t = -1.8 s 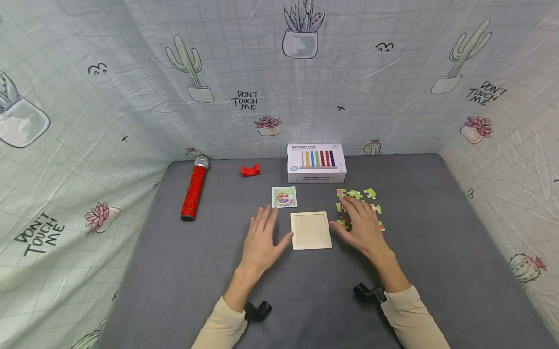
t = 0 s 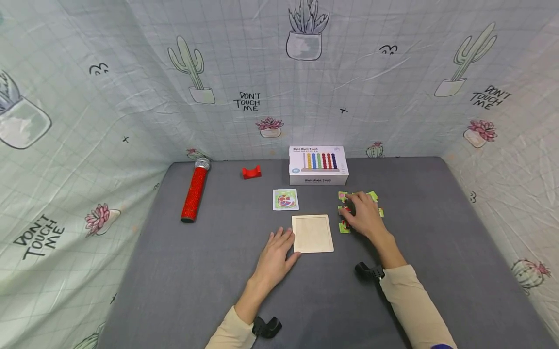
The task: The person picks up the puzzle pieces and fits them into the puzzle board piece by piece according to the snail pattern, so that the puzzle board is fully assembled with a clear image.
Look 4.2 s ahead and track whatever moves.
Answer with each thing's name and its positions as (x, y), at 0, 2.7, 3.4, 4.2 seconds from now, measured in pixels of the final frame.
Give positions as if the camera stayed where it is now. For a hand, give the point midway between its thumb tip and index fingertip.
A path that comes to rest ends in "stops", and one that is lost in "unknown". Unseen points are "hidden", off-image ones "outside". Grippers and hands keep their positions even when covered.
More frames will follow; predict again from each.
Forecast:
pink flower corner puzzle piece: (343, 196) (334, 199) (315, 214) (301, 223)
right hand: (342, 203) (335, 196) (315, 213) (302, 222)

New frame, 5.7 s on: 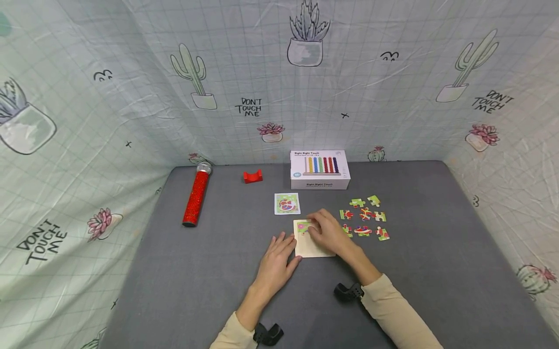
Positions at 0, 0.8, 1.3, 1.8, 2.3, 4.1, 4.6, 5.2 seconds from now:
green edge puzzle piece: (357, 203) (357, 203) (357, 203) (357, 203) (357, 203) (346, 203) (333, 213) (317, 225)
right hand: (307, 224) (331, 206) (347, 200) (356, 200) (356, 202) (351, 203) (337, 212) (320, 222)

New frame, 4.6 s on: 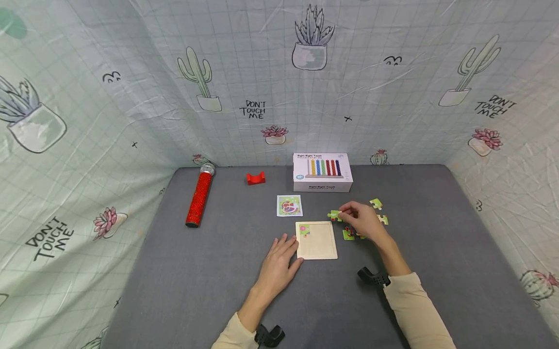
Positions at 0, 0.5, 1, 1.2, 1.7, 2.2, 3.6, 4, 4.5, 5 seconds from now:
green edge puzzle piece: (335, 215) (319, 227) (313, 230) stops
right hand: (339, 214) (323, 224) (315, 227) (314, 227) (316, 226) (313, 228) (322, 221) (340, 212) (355, 205) (365, 201)

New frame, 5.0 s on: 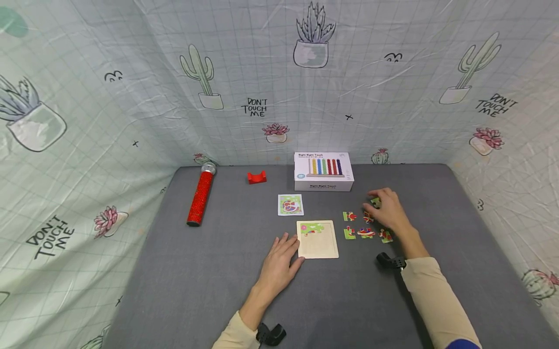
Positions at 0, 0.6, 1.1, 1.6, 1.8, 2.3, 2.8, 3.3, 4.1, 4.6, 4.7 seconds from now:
green corner puzzle piece: (376, 202) (377, 202) (378, 201) (377, 200) (376, 199) (365, 201) (353, 208) (337, 218) (327, 225) stops
right hand: (367, 200) (375, 200) (376, 200) (376, 197) (375, 196) (366, 198) (354, 206) (338, 217) (327, 225) stops

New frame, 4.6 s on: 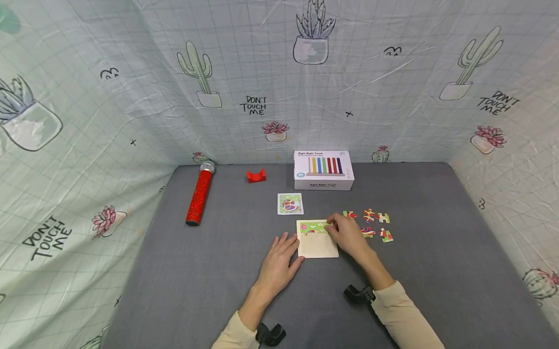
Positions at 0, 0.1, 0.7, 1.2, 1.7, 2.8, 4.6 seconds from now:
green and red edge puzzle piece: (350, 214) (350, 214) (350, 214) (350, 214) hidden (350, 215) (332, 221)
right hand: (325, 226) (325, 226) (322, 229) (322, 227) (330, 221) (350, 215) (335, 221)

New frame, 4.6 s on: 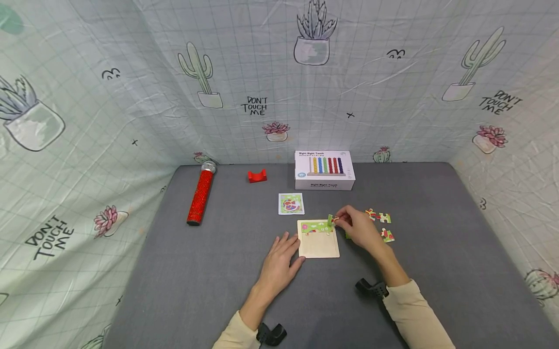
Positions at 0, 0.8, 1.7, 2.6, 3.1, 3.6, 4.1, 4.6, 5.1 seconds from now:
green and red edge puzzle piece: (333, 221) (313, 233) (307, 236) stops
right hand: (336, 221) (314, 234) (308, 237) (307, 239) (309, 234) (325, 224) (342, 217) (358, 213) (367, 214)

